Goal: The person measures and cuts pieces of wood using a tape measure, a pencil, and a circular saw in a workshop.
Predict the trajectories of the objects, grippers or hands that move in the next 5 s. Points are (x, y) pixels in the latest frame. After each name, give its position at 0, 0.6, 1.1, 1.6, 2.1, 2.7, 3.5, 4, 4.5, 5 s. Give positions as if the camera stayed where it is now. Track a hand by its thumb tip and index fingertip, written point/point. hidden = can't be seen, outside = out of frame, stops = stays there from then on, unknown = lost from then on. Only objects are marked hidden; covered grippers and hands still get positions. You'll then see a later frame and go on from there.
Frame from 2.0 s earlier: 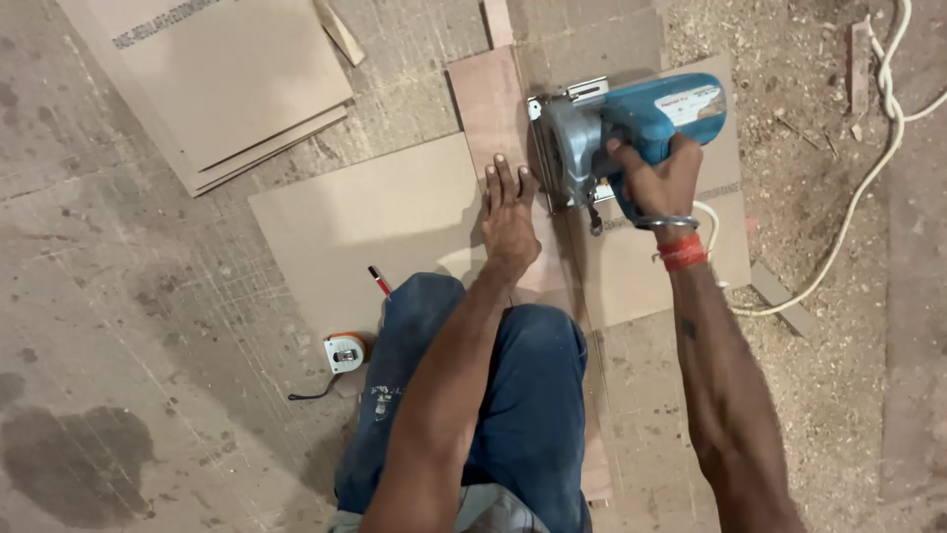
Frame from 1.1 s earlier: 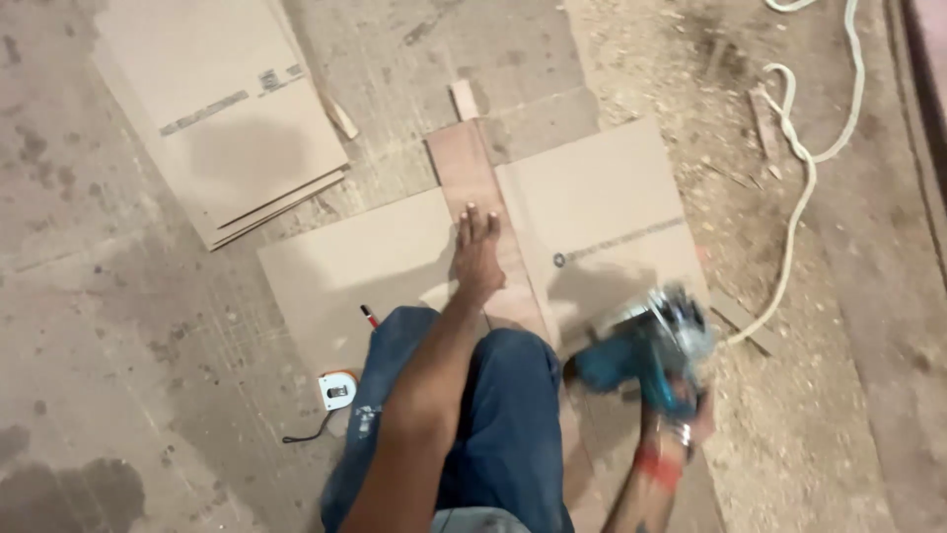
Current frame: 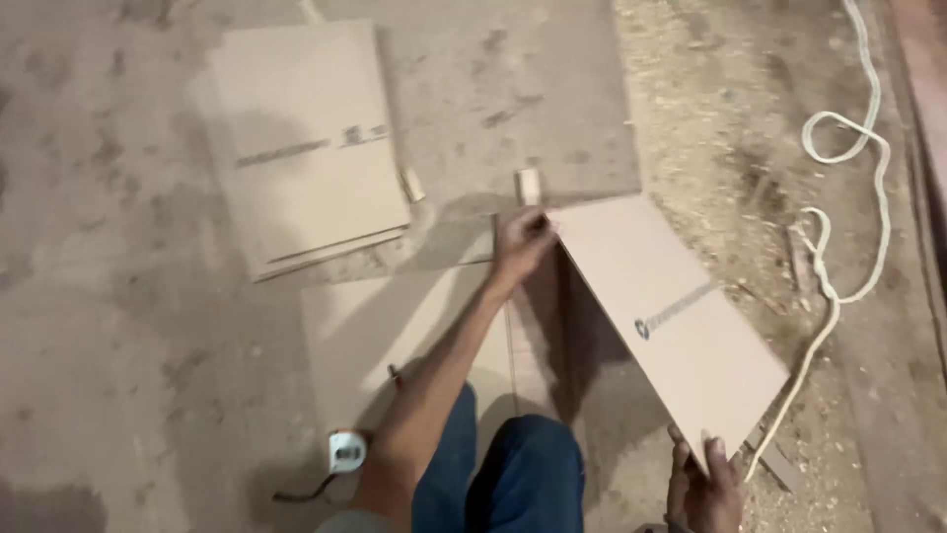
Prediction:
MDF board with printed logo: (669, 318) (345, 176) (345, 176) (345, 176) (345, 176) (345, 176) (345, 176) (345, 176) (345, 176) hidden
plain MDF board: (400, 348) (400, 348) (400, 348) (400, 348) (400, 348) (522, 338) (569, 338) stops
reddish plywood strip: (536, 355) (536, 355) (536, 355) (602, 478) outside stops
white and orange tape measure: (348, 452) (348, 452) (348, 452) (362, 440) (438, 389) (389, 428) (495, 443) (450, 449) (461, 448) (464, 450)
red pencil: (397, 379) (397, 379) (397, 379) (397, 379) (408, 373) (308, 520) stops
left hand: (547, 235)/(540, 216) (373, 349)/(359, 325) (400, 380)/(381, 351) (385, 440)/(363, 416) (444, 401)/(451, 388) (405, 435)/(402, 409) (507, 441)/(511, 407) (467, 447)/(460, 437) (480, 442)/(472, 437) (468, 455)/(463, 446)
right hand: (702, 434)/(704, 414) (483, 351)/(484, 329) (583, 433)/(594, 411) (593, 528)/(601, 509) (592, 460)/(605, 444) (656, 355)/(663, 354) (511, 447)/(506, 434) (716, 410)/(730, 401) (704, 387)/(714, 377) (475, 430)/(478, 417)

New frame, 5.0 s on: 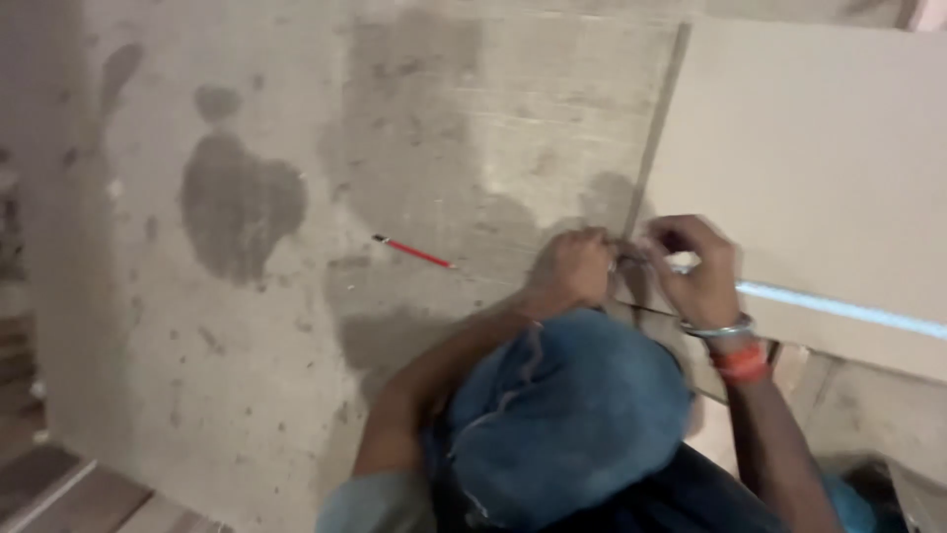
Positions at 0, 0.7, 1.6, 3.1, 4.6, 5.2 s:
white and orange tape measure: (610, 264) (595, 274) (621, 278) (618, 270) (674, 30) (671, 21)
red pencil: (414, 252) (473, 250) (827, 364) (832, 343) (850, 370) (914, 100)
left hand: (610, 272)/(607, 261) (609, 276)/(603, 264) (631, 282)/(623, 267) (630, 278)/(623, 264) (689, 38)/(668, 30) (684, 31)/(670, 21)
right hand: (644, 240)/(654, 227) (458, 274)/(468, 262) (771, 327)/(776, 324) (767, 311)/(773, 310) (778, 341)/(787, 343) (835, 93)/(843, 88)

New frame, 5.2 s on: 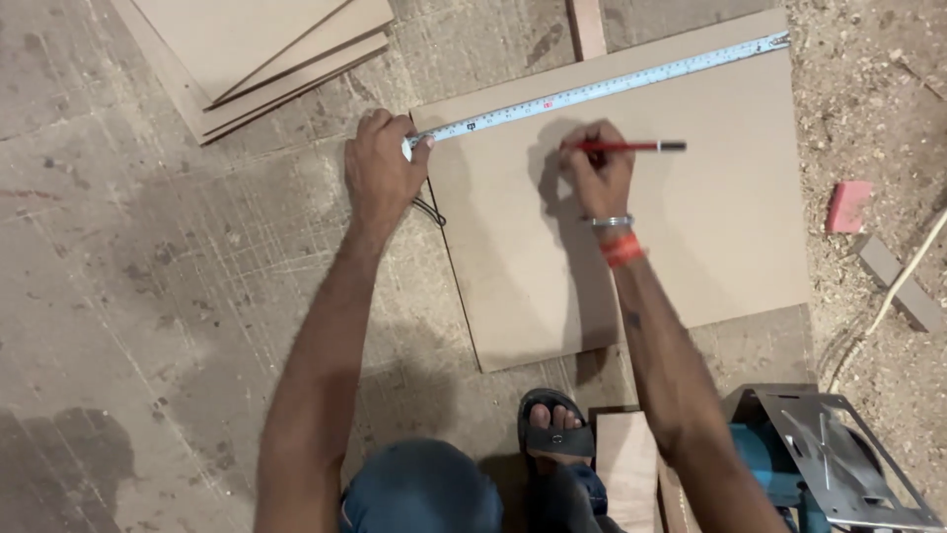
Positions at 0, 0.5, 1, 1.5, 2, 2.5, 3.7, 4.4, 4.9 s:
plain MDF board: (621, 192) (621, 192) (621, 192) (621, 192) (621, 192) (621, 192) (667, 169) (680, 158) (671, 169)
reddish plywood strip: (626, 466) (626, 466) (626, 466) (626, 466) (626, 466) (626, 466) (626, 466) (618, 457) (641, 480)
white and orange tape measure: (408, 148) (410, 155) (408, 155) (410, 155) (407, 143) (371, 140) (300, 226) stops
red pencil: (624, 147) (603, 90) (602, 94) (603, 97) (599, 138) (394, 358) (351, 365) stops
left hand: (429, 142)/(413, 139) (426, 139)/(410, 138) (426, 141)/(410, 136) (428, 141)/(412, 136) (416, 144)/(407, 127) (417, 143)/(379, 117) (525, 238)/(510, 202) (531, 283)/(516, 244) (559, 317)/(545, 290)
right hand: (572, 150)/(576, 145) (553, 105)/(553, 103) (555, 105)/(553, 104) (555, 108)/(555, 108) (547, 167)/(549, 163) (437, 401)/(428, 373) (715, 291)/(737, 285) (633, 509)/(659, 484) outside/(700, 500)

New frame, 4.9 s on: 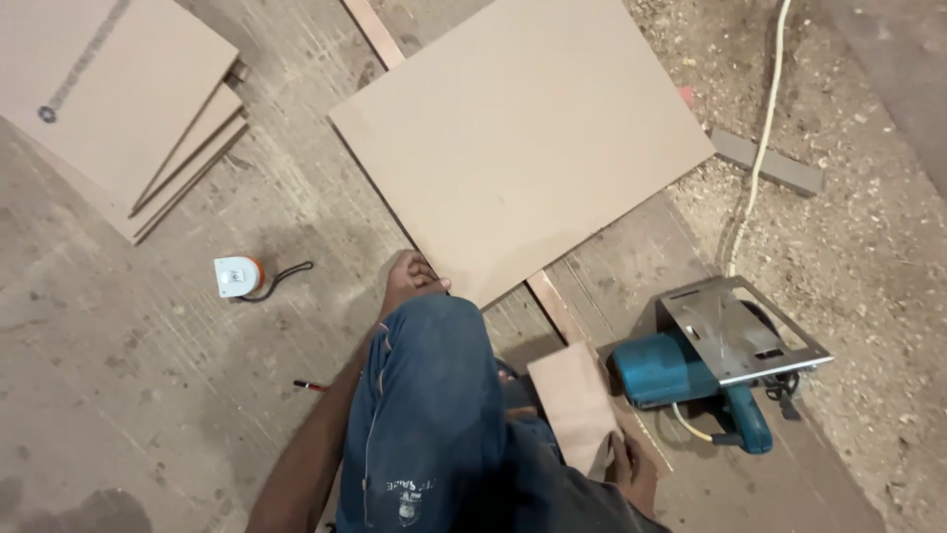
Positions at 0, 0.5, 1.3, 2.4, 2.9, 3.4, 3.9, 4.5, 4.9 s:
plain MDF board: (521, 130) (567, 176) stops
reddish plywood strip: (580, 412) (480, 254) (482, 217) (478, 195) stops
left hand: (448, 279)/(433, 260) (369, 249)/(357, 235) (482, 163)/(426, 125) stops
right hand: (600, 462)/(637, 417) (500, 363)/(557, 302) (472, 288)/(525, 255) (471, 295)/(519, 258) stops

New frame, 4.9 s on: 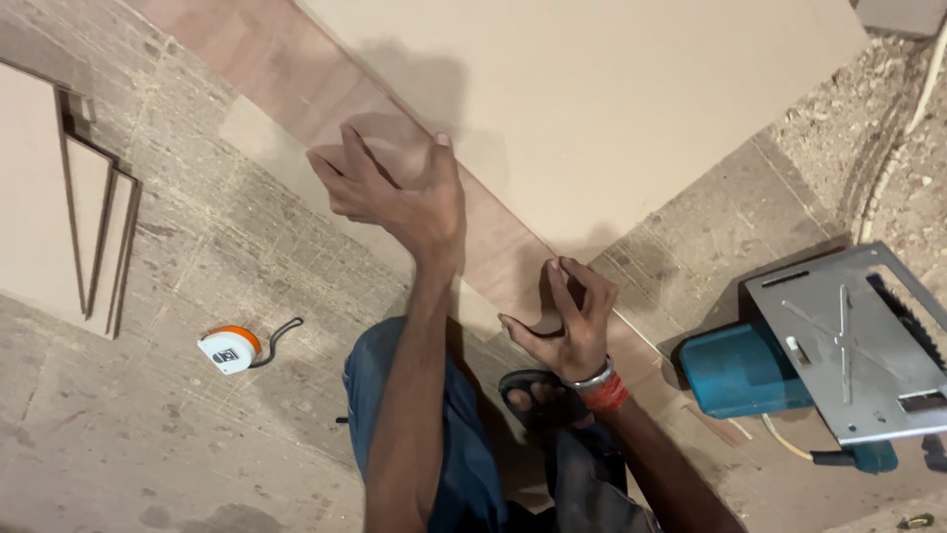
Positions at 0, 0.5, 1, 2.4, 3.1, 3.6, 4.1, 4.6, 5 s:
blue circular saw: (821, 360) (821, 360) (821, 360) (842, 317) (763, 242) (740, 222) (722, 180) (532, 6) outside
reddish plywood strip: (466, 212) (378, 137) (395, 130) (443, 132) stops
left hand: (442, 146)/(343, 130) (406, 139)/(332, 134) (426, 145)/(357, 112) (464, 153)/(379, 80) (458, 138)/(371, 66) (470, 142)/(371, 68) (479, 137)/(371, 63) (477, 128)/(362, 56) (441, 110)/(346, 47)
right hand: (506, 321)/(549, 265) (544, 299)/(546, 271) (555, 277)/(552, 251) (857, 403)/(865, 375) (769, 285)/(782, 259) (753, 274)/(770, 249) (728, 234)/(741, 196) (549, 71)/(562, 34) outside

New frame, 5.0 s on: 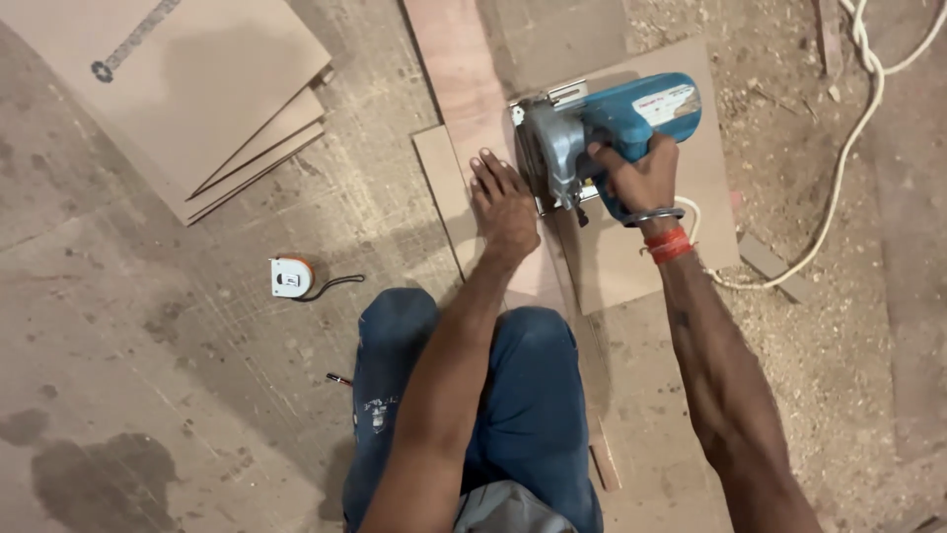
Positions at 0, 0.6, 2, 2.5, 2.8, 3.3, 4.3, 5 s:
blue circular saw: (599, 136) (582, 85) (692, 396) (692, 396) (692, 396) (692, 396) (692, 396) hidden
plain MDF board: (629, 178) (629, 178) (633, 200) (456, 70) (232, 35) (232, 35) (232, 35) (222, 11)
reddish plywood strip: (506, 222) (506, 222) (506, 222) (491, 191) (480, 167) (547, 160) (644, 209) (644, 209)
white and orange tape measure: (291, 277) (291, 277) (291, 277) (291, 277) (291, 277) (210, 276) (260, 367) (174, 413)
left hand: (522, 220)/(500, 164) (520, 214)/(497, 167) (527, 150)/(518, 116) (216, 109)/(195, 75) (242, 227)/(207, 205) (278, 273)/(245, 246) (293, 349)/(253, 339) (241, 210)/(181, 206)
right hand: (596, 149)/(603, 146) (581, 79)/(598, 71) (600, 320)/(593, 333) (428, 300)/(433, 294) (436, 217)/(461, 191) (505, 276)/(544, 253) (751, 326)/(762, 327) (349, 102)/(326, 29)

